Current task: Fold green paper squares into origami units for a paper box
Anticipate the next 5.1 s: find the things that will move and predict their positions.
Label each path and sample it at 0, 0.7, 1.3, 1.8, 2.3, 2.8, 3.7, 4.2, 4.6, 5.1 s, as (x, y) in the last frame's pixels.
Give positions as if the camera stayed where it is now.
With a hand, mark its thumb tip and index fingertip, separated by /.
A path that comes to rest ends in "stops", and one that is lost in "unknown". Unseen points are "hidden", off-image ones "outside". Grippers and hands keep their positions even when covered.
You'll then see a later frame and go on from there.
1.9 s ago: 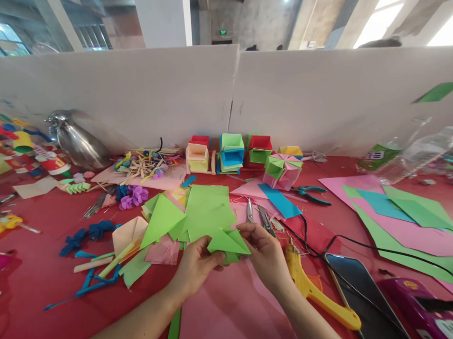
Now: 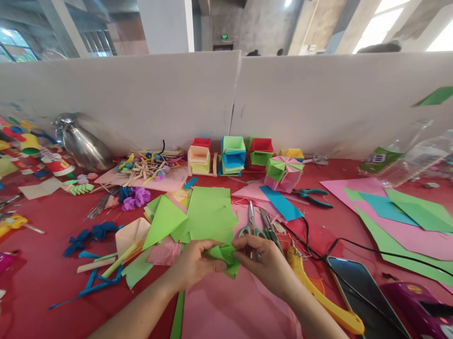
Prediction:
left hand: (229, 264)/(232, 248) (228, 258)/(230, 251) (226, 251)/(224, 266) (223, 251)/(225, 254) (221, 247)/(219, 241) (220, 249)/(218, 248) (224, 251)/(221, 252) (210, 232)/(216, 245) (214, 238)/(212, 246) (225, 254)/(220, 261)
right hand: (236, 252)/(231, 252) (232, 253)/(230, 243) (233, 248)/(233, 255) (231, 247)/(232, 255) (228, 257)/(228, 241) (231, 249)/(233, 252) (229, 250)/(234, 259) (236, 245)/(246, 257) (237, 243)/(244, 253) (232, 254)/(242, 263)

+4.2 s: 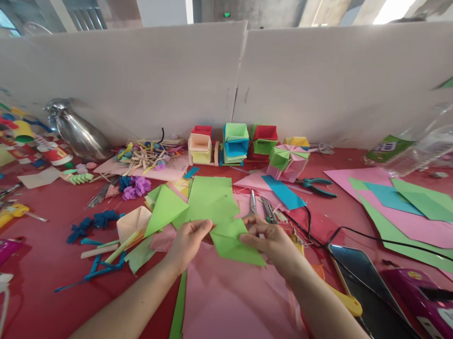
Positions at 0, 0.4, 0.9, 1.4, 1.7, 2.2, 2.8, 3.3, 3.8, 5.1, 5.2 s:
left hand: (213, 221)/(218, 234) (217, 226)/(214, 234) (228, 242)/(222, 249) (228, 243)/(226, 246) (226, 237)/(224, 237) (225, 238)/(208, 245) (228, 246)/(218, 254) (230, 246)/(225, 250) (221, 237)/(219, 244) (221, 235)/(221, 239) (223, 240)/(220, 240)
right hand: (239, 234)/(248, 245) (240, 232)/(246, 241) (234, 243)/(244, 251) (234, 241)/(235, 248) (236, 239)/(240, 244) (236, 237)/(246, 247) (231, 247)/(249, 255) (237, 243)/(249, 251) (242, 238)/(253, 246) (235, 236)/(234, 241) (238, 234)/(239, 241)

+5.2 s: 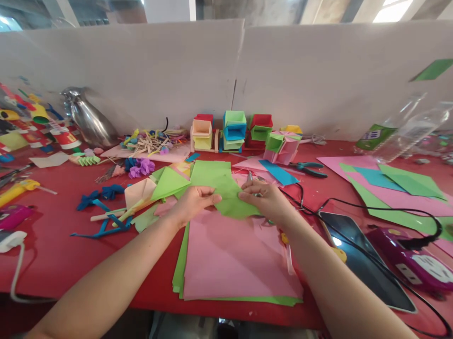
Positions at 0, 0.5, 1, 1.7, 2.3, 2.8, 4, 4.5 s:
folded green origami paper: (231, 200) (231, 210) (239, 199) (223, 191) (229, 194) (222, 194) (226, 189) (222, 197)
left hand: (224, 198)/(221, 202) (228, 208)/(212, 214) (219, 193)/(218, 193) (222, 193)/(224, 195) (223, 192)/(224, 190) (221, 189)/(225, 192) (226, 197)/(222, 205) (218, 188)/(217, 199)
right hand: (237, 196)/(238, 203) (230, 207)/(241, 211) (243, 199)/(250, 205) (255, 176)/(244, 176) (229, 197)/(228, 193) (225, 204)/(231, 210) (229, 197)/(238, 206) (227, 200)/(240, 211)

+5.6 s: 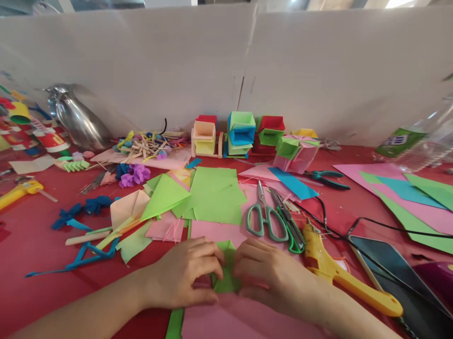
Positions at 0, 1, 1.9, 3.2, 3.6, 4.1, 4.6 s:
folded green origami paper: (225, 266) (224, 264) (224, 265) (222, 265) (221, 265) (225, 269) (243, 255)
left hand: (223, 306)/(222, 284) (216, 280)/(215, 290) (213, 266)/(209, 276) (211, 294)/(221, 283) (217, 300)/(221, 279) (218, 269)/(228, 264) (245, 243)/(233, 263)
right hand: (239, 289)/(240, 286) (234, 280)/(234, 286) (236, 267)/(237, 274) (242, 265)/(238, 269) (232, 287)/(228, 283) (238, 263)/(232, 270) (250, 244)/(243, 244)

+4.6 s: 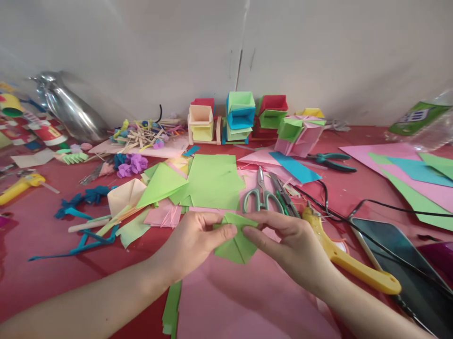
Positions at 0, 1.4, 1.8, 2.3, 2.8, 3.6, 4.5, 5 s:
folded green origami paper: (236, 237) (230, 243) (232, 247) (234, 253) (234, 256) (226, 220) (230, 225) (230, 225)
left hand: (238, 226)/(226, 245) (233, 241)/(241, 236) (233, 239)/(241, 245) (229, 245)/(233, 255) (232, 245)/(237, 255) (226, 226)/(227, 248) (228, 226)/(235, 232) (226, 224)/(241, 239)
right hand: (243, 227)/(237, 226) (243, 236)/(234, 237) (243, 238)/(235, 249) (241, 243)/(242, 259) (244, 243)/(238, 255) (236, 254)/(224, 244) (246, 226)/(242, 211) (227, 245)/(231, 235)

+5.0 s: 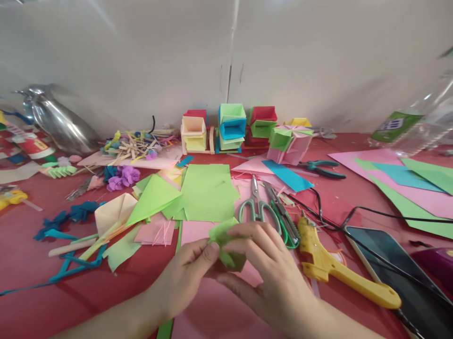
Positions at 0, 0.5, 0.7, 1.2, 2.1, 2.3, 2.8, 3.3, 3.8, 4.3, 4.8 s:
folded green origami paper: (225, 242) (221, 242) (222, 238) (221, 242) (218, 241) (221, 238) (224, 240) (223, 234) (229, 240) (222, 203) (217, 203)
left hand: (221, 241)/(237, 256) (216, 234)/(229, 242) (217, 234)/(230, 234) (222, 244)/(235, 236) (234, 258)/(234, 238) (228, 252)/(229, 230) (229, 257)/(227, 235) (225, 245)/(223, 237) (245, 285)/(228, 247) (236, 217)/(219, 226) (218, 211)/(215, 217)
right hand: (222, 265)/(226, 254) (228, 260)/(219, 245) (231, 254)/(224, 251) (236, 249)/(232, 261) (234, 250)/(231, 254) (228, 250)/(230, 215) (229, 253)/(224, 228) (228, 250)/(228, 220) (232, 263)/(240, 262) (220, 238)/(232, 220) (231, 214)/(231, 216)

